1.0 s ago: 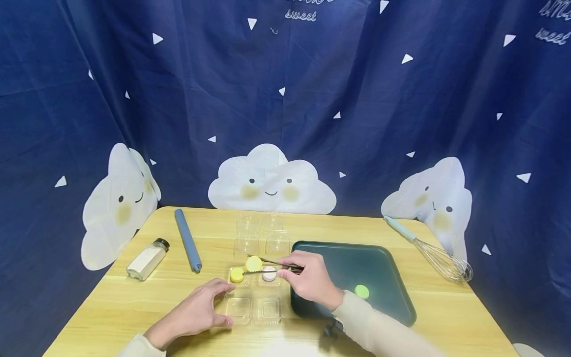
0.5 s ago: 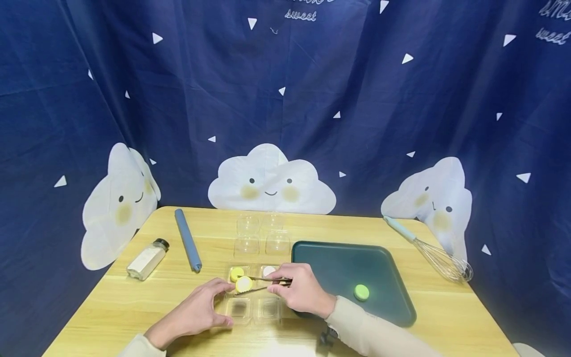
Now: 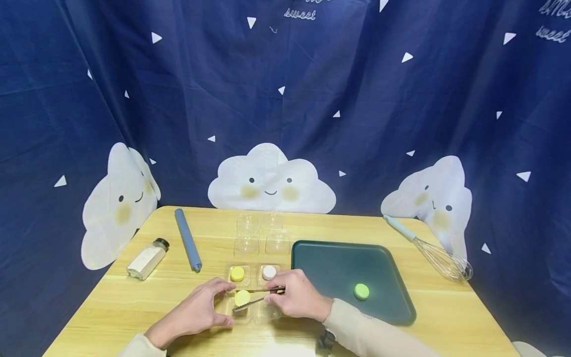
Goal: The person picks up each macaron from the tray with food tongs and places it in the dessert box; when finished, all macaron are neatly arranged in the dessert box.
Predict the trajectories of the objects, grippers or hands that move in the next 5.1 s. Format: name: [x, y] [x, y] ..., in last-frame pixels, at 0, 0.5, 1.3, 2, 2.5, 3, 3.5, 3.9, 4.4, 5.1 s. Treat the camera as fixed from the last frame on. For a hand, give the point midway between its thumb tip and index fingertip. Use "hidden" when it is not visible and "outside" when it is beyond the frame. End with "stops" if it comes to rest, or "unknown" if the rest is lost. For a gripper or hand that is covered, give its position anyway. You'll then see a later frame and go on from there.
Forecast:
metal food tongs: [260, 296] [257, 302] [254, 303] [254, 302] [254, 301] [256, 299] [263, 286] [287, 266] [334, 251] [373, 270]
yellow macaron: [242, 297] [240, 306] [238, 309] [238, 309] [238, 309] [237, 309] [237, 309] [237, 309] hidden hidden
left hand: [234, 306] [234, 306] [234, 305] [234, 305] [233, 305] [232, 305] [225, 284] [243, 278] [260, 296] [260, 305]
right hand: [261, 297] [259, 302] [255, 305] [257, 304] [259, 303] [259, 300] [266, 289] [289, 269] [337, 256] [376, 274]

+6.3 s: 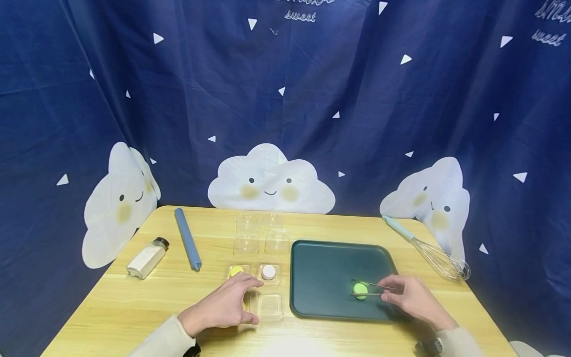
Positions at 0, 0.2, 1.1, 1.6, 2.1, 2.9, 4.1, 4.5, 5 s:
metal food tongs: [376, 289] [376, 289] [375, 290] [375, 289] [374, 278] [359, 241] [309, 253] [300, 266] [293, 291]
green macaron: [360, 291] [360, 290] [359, 290] [359, 288] [358, 275] [344, 236] [292, 251] [282, 267] [275, 293]
right hand: [378, 294] [380, 295] [377, 295] [377, 292] [377, 281] [363, 245] [310, 256] [300, 269] [293, 291]

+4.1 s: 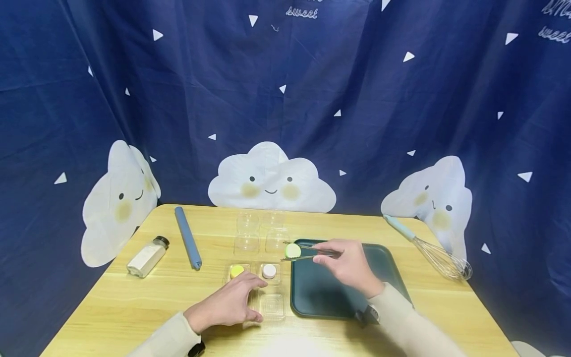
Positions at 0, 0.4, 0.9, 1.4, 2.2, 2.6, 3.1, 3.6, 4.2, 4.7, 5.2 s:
metal food tongs: [310, 253] [301, 266] [294, 291] [288, 300] [286, 300] [286, 299] [286, 299] [286, 299] [290, 295] [309, 258] [332, 239]
green macaron: [293, 251] [283, 267] [276, 294] [275, 304] stops
right hand: [311, 256] [301, 269] [293, 291] [290, 301] [287, 301] [287, 301] [287, 301] [288, 301] [293, 296] [311, 263] [335, 247]

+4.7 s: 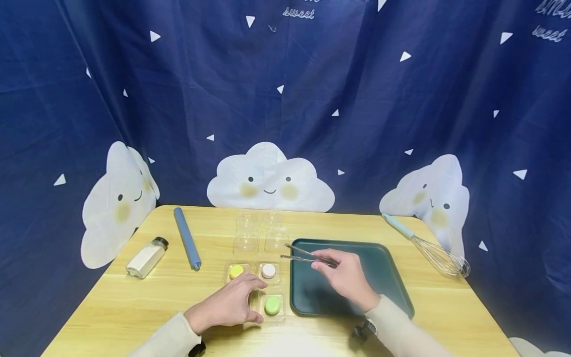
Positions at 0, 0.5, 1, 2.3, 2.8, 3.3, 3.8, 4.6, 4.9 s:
metal food tongs: [308, 257] [330, 238] [362, 227] [417, 250] [415, 256] [414, 260] stops
right hand: [310, 262] [334, 245] [367, 232] [423, 254] [421, 258] [420, 261] stops

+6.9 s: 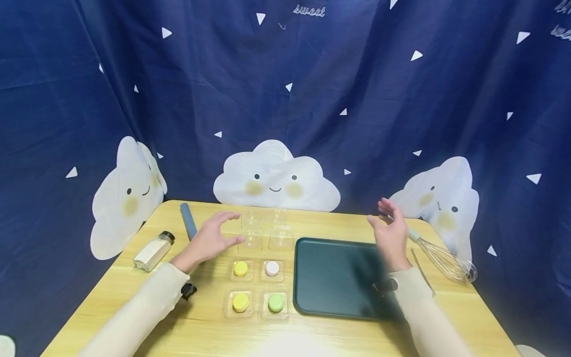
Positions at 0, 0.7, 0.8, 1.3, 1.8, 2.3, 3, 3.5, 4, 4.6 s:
clear plastic dessert box lid: [253, 218] [253, 218] [253, 218] [253, 218] [253, 217] [252, 217] [252, 215] [252, 203] [253, 202] [248, 214]
left hand: [240, 226] [237, 199] [237, 200] [241, 205] [243, 212] [243, 213] [243, 214] [241, 204] [237, 197] [240, 207]
right hand: [376, 207] [289, 183] [279, 186] [264, 205] [260, 213] [259, 215] [259, 211] [256, 203] [257, 202] [254, 210]

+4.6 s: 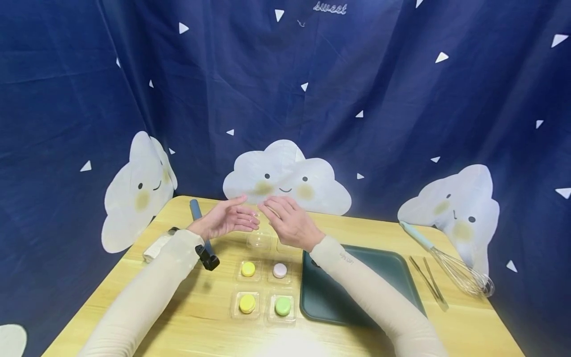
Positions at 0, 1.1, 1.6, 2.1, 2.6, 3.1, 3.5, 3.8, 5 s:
clear plastic dessert box lid: [260, 216] [262, 222] [257, 226] [253, 240] [249, 254] [247, 262] stops
left hand: [250, 207] [249, 213] [248, 223] [249, 239] [245, 254] [244, 262] stops
right hand: [265, 212] [261, 218] [259, 222] [256, 241] [251, 255] [251, 263] stops

